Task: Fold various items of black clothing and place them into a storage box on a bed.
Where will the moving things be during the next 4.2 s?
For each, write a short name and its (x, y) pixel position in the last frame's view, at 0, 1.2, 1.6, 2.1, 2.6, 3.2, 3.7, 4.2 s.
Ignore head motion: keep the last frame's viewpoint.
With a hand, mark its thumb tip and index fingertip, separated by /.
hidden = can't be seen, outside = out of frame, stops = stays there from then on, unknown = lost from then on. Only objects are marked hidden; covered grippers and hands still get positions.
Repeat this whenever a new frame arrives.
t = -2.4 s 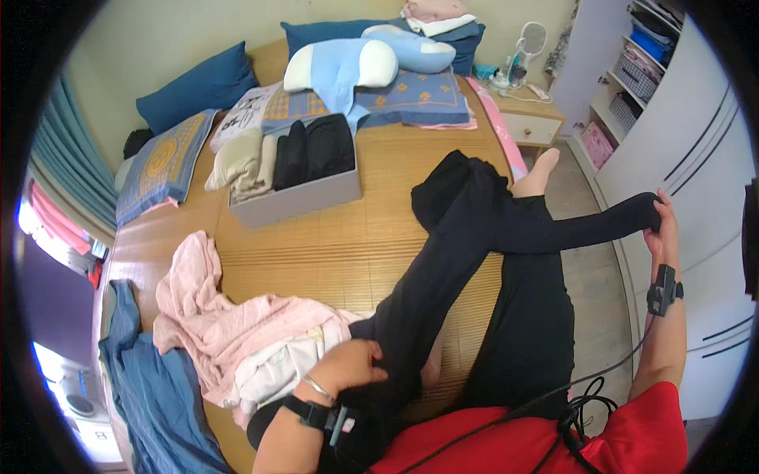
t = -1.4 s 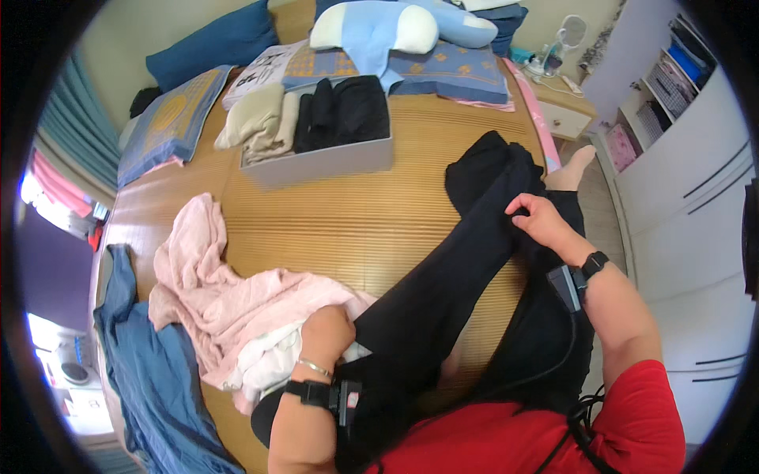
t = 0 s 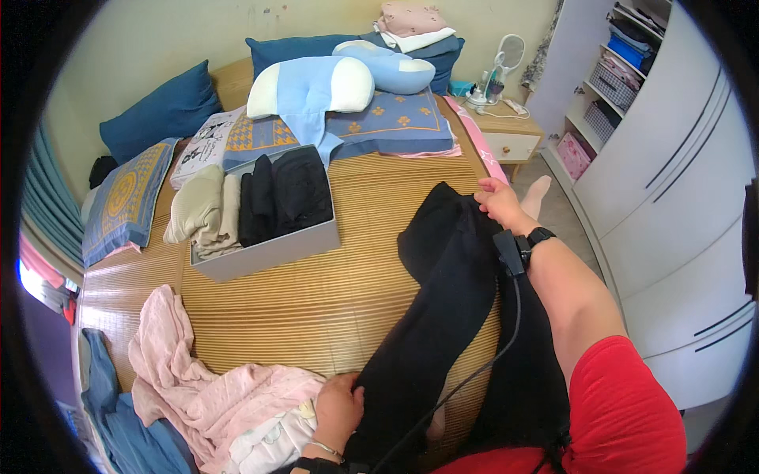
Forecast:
black leggings: (448, 296) (427, 301) (425, 302) (424, 302) (417, 309) (425, 309) (423, 304) (431, 298)
left hand: (360, 386)/(356, 377) (345, 374)/(337, 368) (352, 389)/(342, 379) (397, 431)/(385, 422) (350, 412)/(342, 405) (344, 393)/(337, 400) (351, 383)/(354, 386) (337, 379)/(344, 381)
right hand: (474, 195)/(478, 184) (474, 233)/(463, 225) (478, 248)/(468, 244) (488, 248)/(478, 244) (476, 208)/(467, 202) (372, 408)/(368, 381) (368, 407)/(367, 378) (404, 352)/(388, 333)

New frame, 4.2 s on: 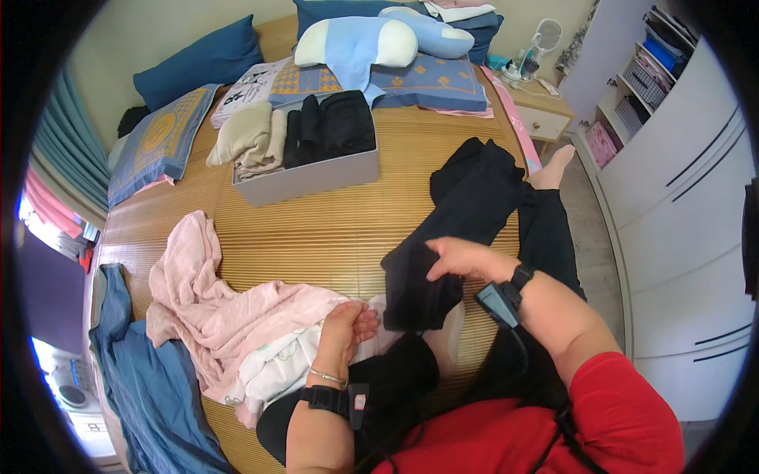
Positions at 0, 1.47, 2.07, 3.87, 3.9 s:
black leggings: (457, 231) (469, 213) (491, 189) (380, 261) (378, 261)
left hand: (359, 303)/(365, 306) (373, 306)/(382, 311) (376, 309)/(383, 313) (356, 294)/(354, 291) (360, 292)/(356, 288)
right hand: (427, 279)/(413, 263) (435, 267)/(420, 240) (464, 232)/(465, 208) (440, 278)/(455, 288) (439, 277)/(452, 286)

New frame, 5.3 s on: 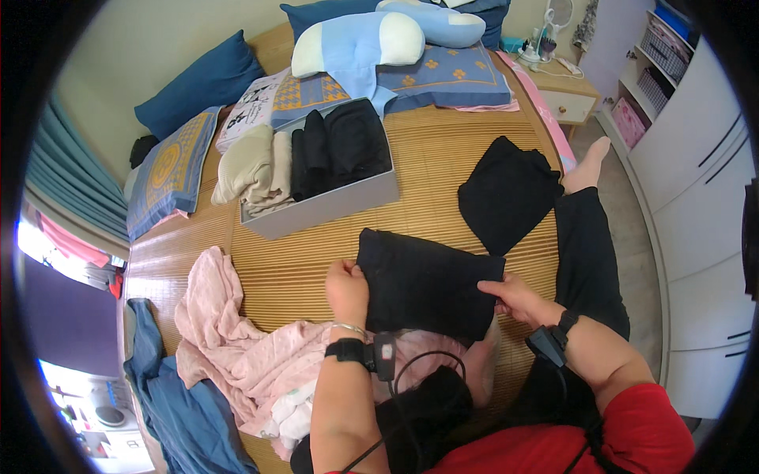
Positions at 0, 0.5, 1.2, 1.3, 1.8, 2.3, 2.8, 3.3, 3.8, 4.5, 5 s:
black leggings: (425, 284) (427, 280) (415, 277) (418, 278) (417, 281) (391, 225) (293, 105) (308, 150) stops
black long-sleeved shirt: (506, 192) (506, 192) (506, 192) (506, 192) (506, 192) (506, 192) (506, 192) (506, 192) (506, 192) (506, 190) (444, 250)
left hand: (359, 265)/(357, 266) (446, 317)/(440, 302) (394, 288)/(364, 281) (404, 292)/(374, 288) (409, 300)/(416, 290) (364, 330)/(374, 325) (367, 327)/(380, 326) (367, 332)/(380, 331) (346, 332)/(361, 329) (355, 326)/(366, 327) (364, 331)/(374, 335)
right hand: (484, 283)/(481, 283) (474, 275)/(468, 278) (445, 275)/(444, 268) (447, 283)/(445, 277) (440, 287)/(430, 274) (419, 234)/(414, 199) (323, 109)/(328, 104) (325, 138)/(343, 110) (302, 167)/(301, 141) (470, 248)/(489, 202) (487, 239)/(480, 203)

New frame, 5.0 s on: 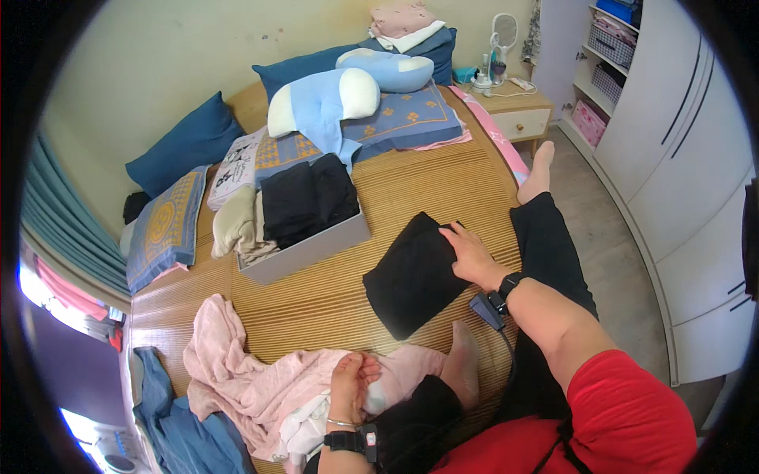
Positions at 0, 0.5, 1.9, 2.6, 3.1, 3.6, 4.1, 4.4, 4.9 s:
black long-sleeved shirt: (415, 275) (409, 267) (380, 308) (418, 284) (414, 340) (418, 327) (402, 316) (410, 317) (419, 330)
pink and white garment: (261, 379) (261, 379) (261, 379) (259, 379) (224, 386) (224, 425) stops
left hand: (355, 354)/(365, 357) (346, 350)/(374, 350) (315, 354)/(338, 339) (386, 369)/(374, 373) (274, 397)/(260, 402) (387, 335)/(378, 331) (314, 338)/(316, 325) (255, 347)/(258, 329) (185, 379)/(188, 363)
right hand: (454, 260)/(442, 231) (404, 318)/(396, 300) (375, 321)/(378, 315) (435, 267)/(436, 268) (420, 298)/(416, 297) (441, 276)/(433, 274) (470, 217)/(467, 215) (486, 197)/(480, 195) (527, 172)/(521, 168)

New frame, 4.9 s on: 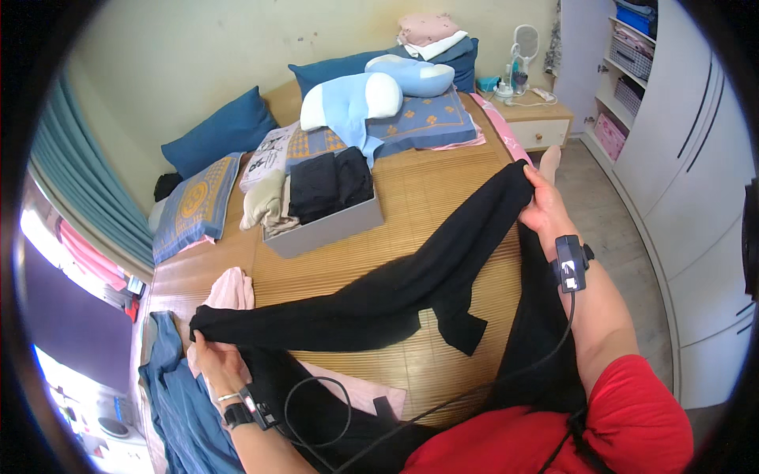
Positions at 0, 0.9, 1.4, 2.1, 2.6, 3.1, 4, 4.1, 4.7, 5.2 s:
black long-sleeved shirt: (403, 290) (396, 292) (384, 284) (411, 288) (397, 295) (372, 303) (407, 264) (397, 267) (371, 307) (362, 312)
left hand: (196, 330)/(202, 317) (162, 325)/(166, 312) (309, 233)/(324, 214) (394, 315)/(396, 301) (326, 296)/(341, 295) (267, 283)/(272, 271) (358, 270)/(340, 211) (345, 269)/(322, 210) (255, 287)/(247, 261) (244, 286)/(251, 286)
right hand: (521, 166)/(515, 163) (524, 158)/(523, 151) (387, 315)/(379, 288) (375, 245)/(372, 261) (416, 318)/(417, 316) (414, 311)/(416, 284) (400, 302)/(409, 275) (410, 304)/(411, 279) (444, 274)/(431, 276) (455, 322)/(420, 283)

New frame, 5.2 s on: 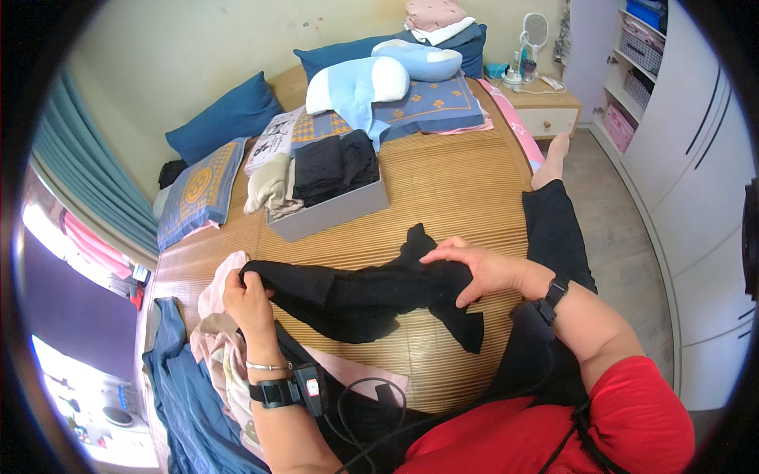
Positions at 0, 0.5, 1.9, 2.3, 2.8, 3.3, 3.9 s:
black long-sleeved shirt: (368, 294) (364, 289) (365, 195) (334, 386) (448, 243) (432, 248) (428, 253)
left hand: (248, 267)/(256, 266) (243, 257)/(253, 269) (118, 259)/(129, 248) (118, 242)/(125, 232) (394, 173)/(375, 152) (363, 335)/(360, 328) (369, 343)/(374, 334)
right hand: (462, 307)/(427, 266) (461, 274)/(444, 244) (474, 34)/(428, 46) (390, 403)/(371, 395) (523, 255)/(524, 245) (498, 318)/(495, 312) (477, 325)/(471, 317)

